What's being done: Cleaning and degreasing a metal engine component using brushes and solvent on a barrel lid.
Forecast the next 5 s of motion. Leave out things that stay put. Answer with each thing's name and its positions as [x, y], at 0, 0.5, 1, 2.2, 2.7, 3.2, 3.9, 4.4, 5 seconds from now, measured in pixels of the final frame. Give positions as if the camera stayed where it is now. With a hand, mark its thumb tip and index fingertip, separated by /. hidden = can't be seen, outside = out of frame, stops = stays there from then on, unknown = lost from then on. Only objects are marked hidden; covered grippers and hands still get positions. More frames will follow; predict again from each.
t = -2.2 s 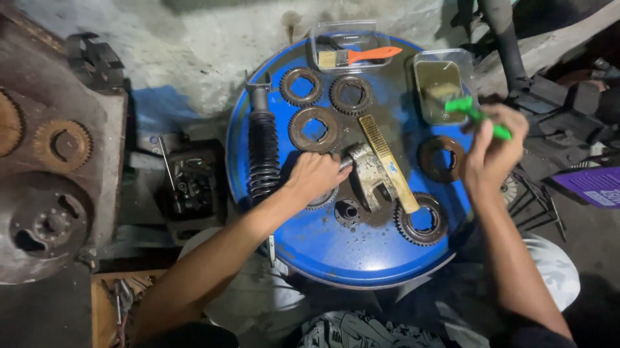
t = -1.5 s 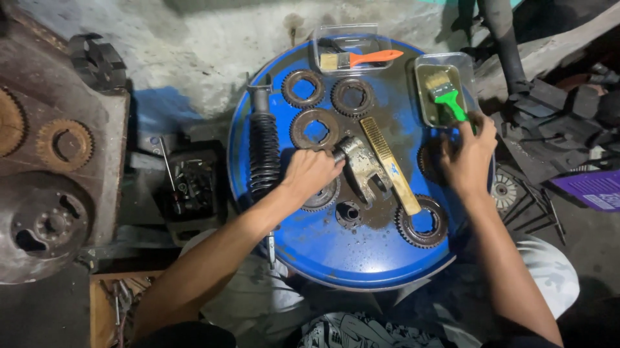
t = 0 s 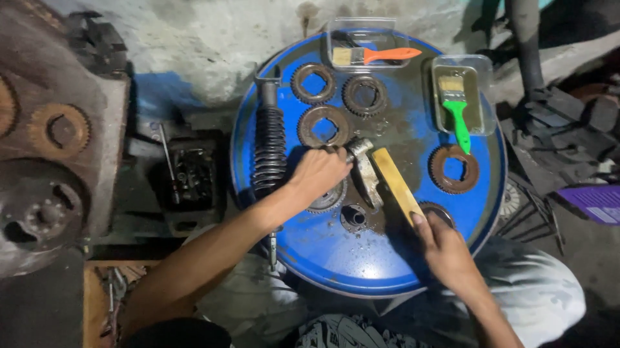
wooden wire brush: [400, 189] [393, 174] [404, 172] [386, 194] [383, 184] [372, 167] [381, 189] [382, 184] [369, 163]
forked metal part with shaft: [363, 166] [364, 165] [369, 165] [368, 155] [363, 154] [377, 161] [362, 153] [363, 151] [378, 157]
left hand: [349, 162]/[336, 154] [351, 167]/[337, 160] [348, 162]/[336, 157] [353, 166]/[335, 159] [353, 165]/[335, 160] [337, 165]/[336, 174] [348, 162]/[334, 169] stops
right hand: [417, 218]/[420, 237] [404, 198]/[401, 217] [415, 196]/[416, 215] [395, 231]/[394, 197] [391, 222]/[390, 188] [380, 200]/[382, 166] [391, 228]/[396, 194] [391, 222]/[391, 187] [376, 196]/[376, 163]

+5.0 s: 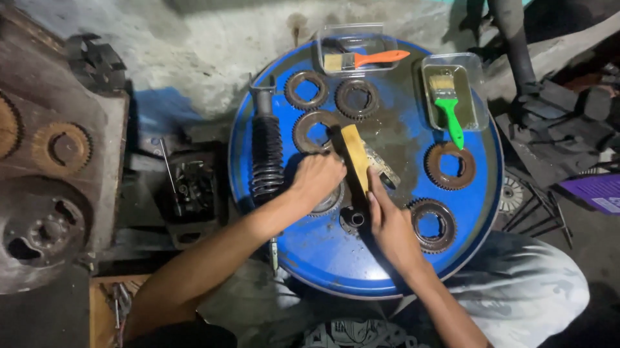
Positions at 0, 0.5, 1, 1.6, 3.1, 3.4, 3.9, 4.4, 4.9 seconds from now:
wooden wire brush: [363, 166] [373, 180] [387, 190] [393, 166] [377, 167] [358, 151] [349, 155] [361, 169] [378, 173]
forked metal part with shaft: [374, 161] [379, 166] [361, 163] [364, 165] [357, 163] [374, 162] [369, 162] [370, 159] [356, 161]
left hand: [345, 171]/[332, 174] [349, 167]/[332, 176] [349, 168]/[331, 174] [347, 172]/[331, 173] [348, 173]/[332, 173] [347, 171]/[331, 172] [330, 168]/[330, 173] [328, 174]/[329, 181] [347, 167]/[332, 175]
right hand: [372, 199]/[370, 167] [384, 214]/[386, 182] [396, 227]/[399, 196] [396, 192]/[397, 161] [389, 195]/[385, 165] [363, 172]/[356, 146] [357, 180]/[354, 148] [375, 202]/[373, 170] [388, 208]/[388, 176]

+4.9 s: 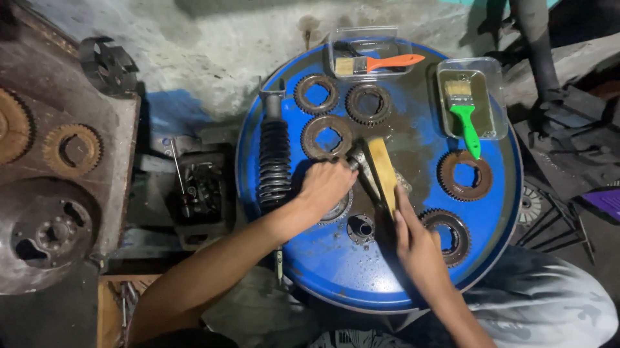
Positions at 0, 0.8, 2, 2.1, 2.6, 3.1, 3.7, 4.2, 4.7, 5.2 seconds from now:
wooden wire brush: [388, 181] [379, 162] [360, 184] [353, 177] [352, 175] [359, 184] [383, 177] [375, 192] [360, 175] [384, 161]
forked metal part with shaft: [365, 165] [363, 166] [377, 167] [375, 168] [376, 168] [376, 166] [364, 172] [379, 166] [379, 169] [367, 168]
left hand: [356, 172]/[340, 179] [357, 175]/[340, 178] [331, 182]/[334, 187] [339, 181]/[332, 187] [347, 181]/[332, 187] [344, 181]/[330, 185] [346, 182]/[332, 182] stops
right hand: [398, 218]/[399, 184] [388, 193]/[385, 164] [373, 217]/[373, 180] [363, 204]/[356, 170] [363, 200]/[356, 171] [373, 221]/[364, 183] [385, 181]/[377, 156] [391, 227]/[381, 196] [373, 209]/[364, 176] [391, 186]/[385, 157]

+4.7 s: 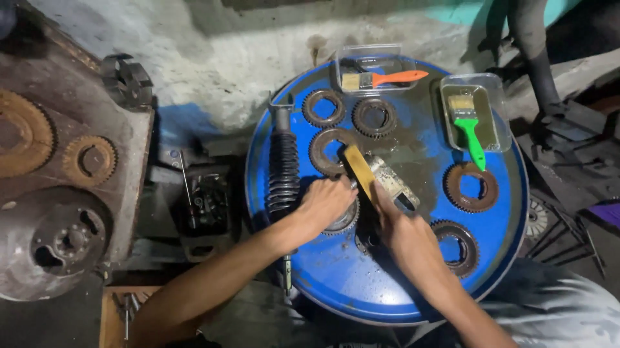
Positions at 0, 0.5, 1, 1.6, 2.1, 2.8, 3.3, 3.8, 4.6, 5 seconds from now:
wooden wire brush: [369, 184] [392, 171] [409, 176] [408, 202] [403, 206] [392, 186] [398, 192] [398, 196] [398, 197] [414, 202]
forked metal part with shaft: [386, 179] [375, 178] [381, 177] [379, 175] [377, 173] [373, 173] [373, 172] [371, 175] [370, 173] [379, 179]
right hand: [382, 217]/[373, 185] [400, 195]/[393, 167] [418, 202]/[418, 174] [416, 238]/[422, 205] [412, 246]/[416, 212] [402, 225]/[406, 194] [409, 219]/[408, 188] [414, 232]/[413, 197] [415, 230]/[410, 195] [425, 222]/[414, 192]

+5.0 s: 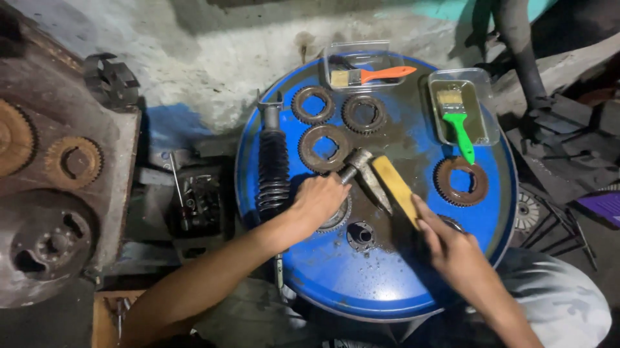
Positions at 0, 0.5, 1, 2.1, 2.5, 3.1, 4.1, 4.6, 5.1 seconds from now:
wooden wire brush: [402, 195] [405, 187] [407, 180] [434, 132] [449, 135] [463, 133] [435, 155] [393, 197] [392, 198]
forked metal part with shaft: [369, 175] [369, 174] [370, 172] [378, 172] [393, 168] [390, 145] [387, 177] [385, 172] [383, 165]
left hand: [350, 186]/[332, 189] [349, 185]/[331, 187] [350, 185]/[331, 188] [350, 185]/[339, 192] [363, 168]/[363, 181] [379, 166]/[376, 173] [373, 210]/[364, 191] [356, 207]/[354, 192] [354, 204]/[356, 194]
right hand: [414, 215]/[403, 186] [429, 215]/[416, 193] [429, 207]/[415, 184] [461, 161]/[448, 133] [468, 164]/[461, 136] [481, 163]/[476, 135] [444, 201]/[446, 156] [406, 245]/[413, 197] [403, 248]/[402, 204]

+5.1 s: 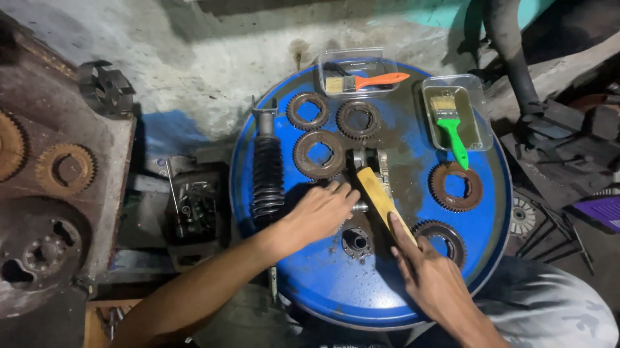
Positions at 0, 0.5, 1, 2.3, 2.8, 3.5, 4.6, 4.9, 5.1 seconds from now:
wooden wire brush: [385, 206] [375, 198] [384, 181] [395, 173] [400, 198] [397, 205] [387, 167] [390, 174] [393, 175]
forked metal part with shaft: [376, 173] [376, 174] [367, 178] [369, 185] stops
right hand: [396, 256]/[395, 212] [376, 244]/[383, 204] [382, 219]/[391, 185] [389, 209]/[400, 173] [400, 244]/[406, 198] [390, 257]/[404, 204] [378, 205]/[383, 165] [382, 222]/[392, 181] [380, 213]/[386, 173]

